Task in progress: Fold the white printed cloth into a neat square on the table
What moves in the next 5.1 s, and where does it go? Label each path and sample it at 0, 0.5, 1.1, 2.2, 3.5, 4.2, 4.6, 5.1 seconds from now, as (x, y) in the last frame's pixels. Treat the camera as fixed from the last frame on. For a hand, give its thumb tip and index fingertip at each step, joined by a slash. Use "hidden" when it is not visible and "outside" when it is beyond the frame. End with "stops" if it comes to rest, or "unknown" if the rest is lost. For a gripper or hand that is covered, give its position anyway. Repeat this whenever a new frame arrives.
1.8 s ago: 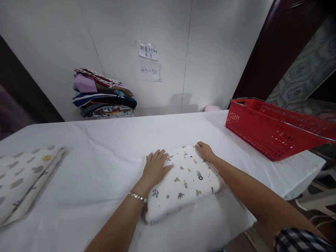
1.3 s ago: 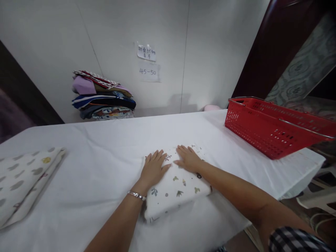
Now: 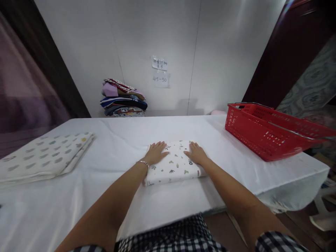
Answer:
white folded cloth with small prints: (175, 162) (176, 160) (174, 161) (175, 162) (177, 161) (177, 154) stops
right hand: (185, 151)/(190, 144) (186, 152)/(190, 145) (180, 163)/(181, 155) (196, 161)/(198, 153) (193, 144)/(199, 137) (163, 156)/(165, 160) stops

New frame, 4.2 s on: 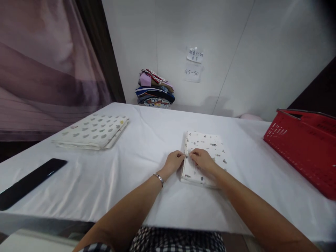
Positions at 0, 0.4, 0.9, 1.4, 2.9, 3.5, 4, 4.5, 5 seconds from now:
left hand: (185, 155)/(185, 158) (184, 158)/(184, 160) (183, 160)/(185, 162) (186, 161)/(185, 164) (185, 162)/(184, 164) (185, 161)/(184, 164) (186, 161)/(186, 163) (185, 163)/(184, 165) (190, 154)/(185, 154)
right hand: (190, 154)/(191, 158) (188, 155)/(189, 159) (187, 155)/(188, 159) (194, 144)/(192, 145) (190, 134)/(191, 130) (188, 138)/(189, 133) (187, 144)/(186, 140) (190, 184)/(187, 168) (192, 185)/(186, 171)

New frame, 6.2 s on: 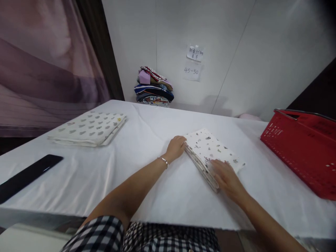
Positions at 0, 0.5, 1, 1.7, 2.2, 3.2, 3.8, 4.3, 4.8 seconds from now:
left hand: (185, 143)/(187, 141) (182, 142)/(187, 141) (182, 143)/(187, 142) (181, 141)/(187, 143) (186, 148)/(193, 146) (187, 156)/(187, 158) (191, 160)/(195, 157) stops
right hand: (214, 172)/(210, 163) (209, 182)/(206, 169) (207, 174)/(204, 168) (207, 175)/(204, 167) (207, 176)/(203, 168) (238, 181)/(231, 173) (230, 179)/(225, 167) (220, 174)/(214, 167) (245, 179)/(243, 174)

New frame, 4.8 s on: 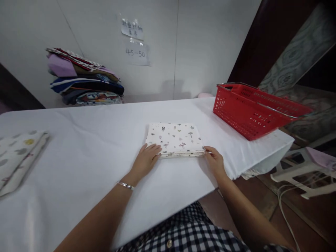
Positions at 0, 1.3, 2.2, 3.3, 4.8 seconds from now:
left hand: (159, 155)/(163, 150) (160, 156)/(163, 150) (160, 156)/(163, 150) (160, 155)/(163, 150) (150, 154)/(153, 158)
right hand: (206, 152)/(205, 149) (209, 153)/(206, 154) (205, 153)/(203, 153) (198, 152)/(194, 151) (195, 153)/(192, 151)

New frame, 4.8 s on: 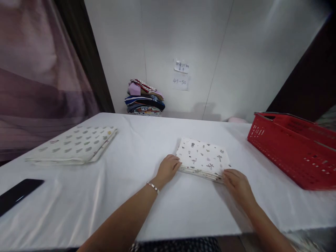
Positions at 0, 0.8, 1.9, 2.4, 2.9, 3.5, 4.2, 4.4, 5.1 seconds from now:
left hand: (180, 163)/(181, 168) (177, 160)/(177, 162) (176, 163)/(177, 156) (176, 162)/(175, 154) (176, 166)/(173, 158) (184, 169)/(186, 166) (189, 169)/(191, 170) stops
right hand: (224, 176)/(221, 175) (189, 153)/(188, 148) (179, 144)/(181, 138) (215, 148)/(218, 145) (215, 149)/(219, 144) (204, 163)/(202, 161) (198, 168)/(195, 171) stops

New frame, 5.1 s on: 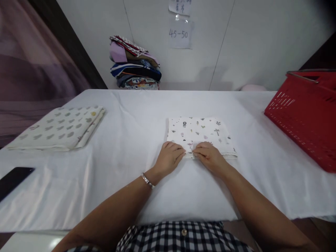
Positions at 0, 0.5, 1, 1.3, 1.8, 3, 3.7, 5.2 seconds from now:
right hand: (196, 154)/(191, 155) (198, 155)/(191, 153) (200, 153)/(193, 152) (200, 154)/(194, 154) (201, 155)/(194, 156) (221, 156)/(215, 152) (226, 155)/(220, 150) (224, 157)/(218, 153)

